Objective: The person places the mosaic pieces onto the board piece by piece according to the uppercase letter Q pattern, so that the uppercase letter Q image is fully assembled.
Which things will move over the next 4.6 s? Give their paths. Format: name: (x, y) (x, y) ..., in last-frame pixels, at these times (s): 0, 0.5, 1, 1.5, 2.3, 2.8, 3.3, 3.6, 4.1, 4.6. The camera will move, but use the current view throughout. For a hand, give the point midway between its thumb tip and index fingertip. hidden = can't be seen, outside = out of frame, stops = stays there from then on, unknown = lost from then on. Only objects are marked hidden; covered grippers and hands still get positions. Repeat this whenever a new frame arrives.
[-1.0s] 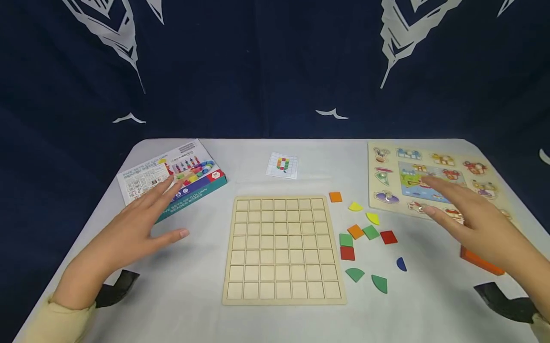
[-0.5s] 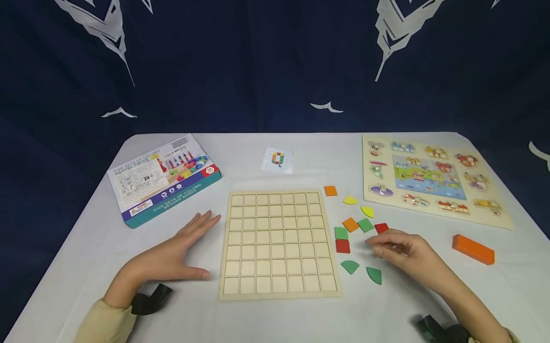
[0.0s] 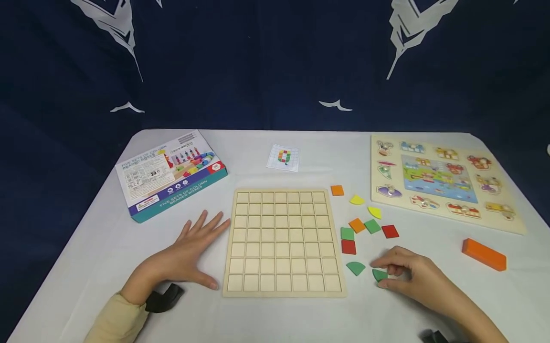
green quarter-circle tile: (379, 275) (380, 276) (379, 272) (356, 224) (305, 226) (299, 242) (298, 250) stops
right hand: (381, 277) (381, 281) (382, 276) (359, 227) (312, 224) (306, 240) (304, 248) (302, 247) stops

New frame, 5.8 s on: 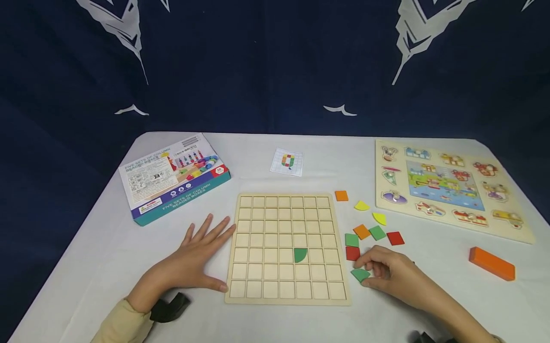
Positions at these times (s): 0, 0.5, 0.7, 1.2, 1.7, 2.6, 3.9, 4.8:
green quarter-circle tile: (360, 274) (365, 276) (364, 276) (360, 264) (341, 243) (278, 239) (271, 255) (272, 254)
right hand: (364, 278) (368, 280) (368, 279) (365, 263) (346, 242) (282, 233) (279, 252) (310, 234)

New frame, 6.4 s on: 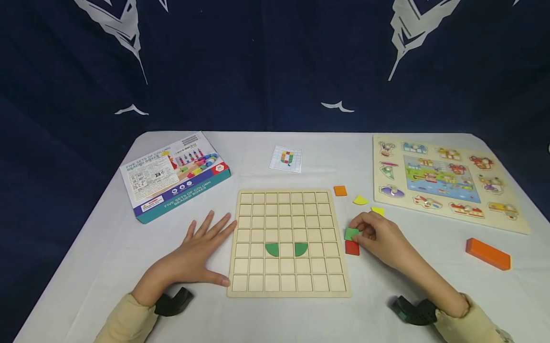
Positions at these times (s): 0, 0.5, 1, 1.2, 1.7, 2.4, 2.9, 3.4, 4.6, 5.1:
green square tile: (352, 233) (347, 225) (304, 227) (302, 230) (301, 235) stops
green square tile: (375, 226) (375, 226) (375, 226) (375, 226) (375, 226) (375, 226) (376, 225) (378, 226) (300, 218) (300, 222)
right hand: (358, 234) (356, 223) (313, 225) (310, 228) (309, 230) (382, 220) (381, 225) (380, 229) (309, 215) (308, 217)

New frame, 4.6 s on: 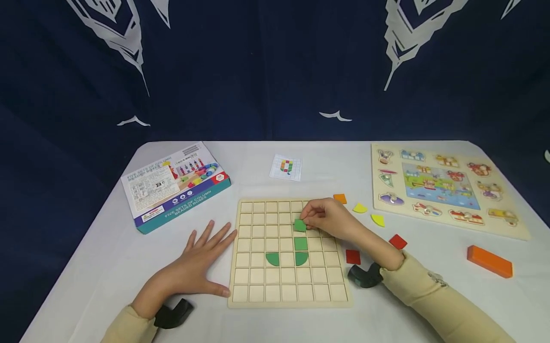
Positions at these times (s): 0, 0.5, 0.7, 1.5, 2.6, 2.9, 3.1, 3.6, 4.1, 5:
red square tile: (353, 256) (353, 256) (353, 256) (353, 256) (356, 256) (339, 244) (314, 243) (287, 252) (287, 257) (287, 257)
right hand: (309, 222) (308, 225) (308, 225) (363, 246) (363, 253) (348, 242) (325, 241) (298, 248) (296, 252) (391, 229)

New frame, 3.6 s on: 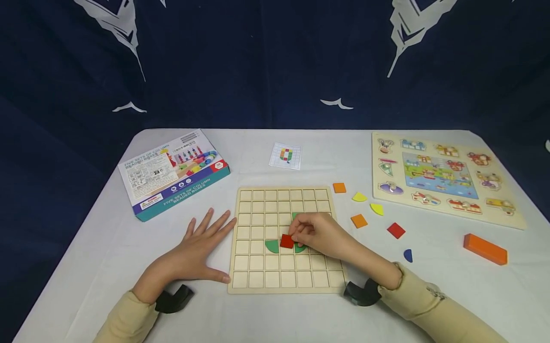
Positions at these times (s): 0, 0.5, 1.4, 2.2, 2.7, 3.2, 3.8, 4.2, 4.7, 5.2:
red square tile: (396, 231) (396, 231) (396, 231) (395, 228) (395, 231) (337, 204) (286, 201) (284, 206) stops
right hand: (298, 238) (295, 242) (390, 220) (399, 227) (398, 228) (346, 201) (294, 198) (291, 200) (327, 185) (365, 217)

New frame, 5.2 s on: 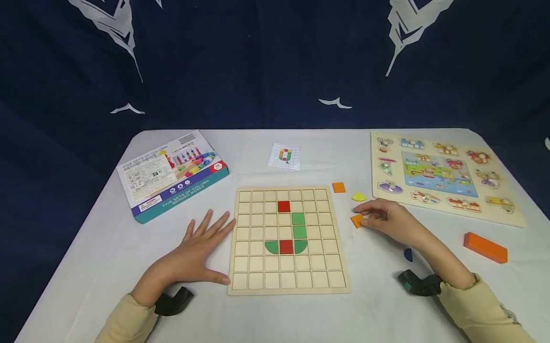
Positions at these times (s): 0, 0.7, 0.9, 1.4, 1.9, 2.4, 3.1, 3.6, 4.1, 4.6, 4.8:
orange square tile: (358, 221) (361, 222) (356, 217) (284, 219) (271, 228) stops
orange square tile: (339, 188) (339, 188) (339, 188) (339, 188) (339, 188) (339, 188) (339, 188) (337, 189) (337, 188) (288, 199) (275, 208)
right hand: (364, 217) (367, 220) (362, 213) (294, 213) (280, 223) (288, 217) (344, 183) (343, 188) (344, 185) (298, 196) (284, 205)

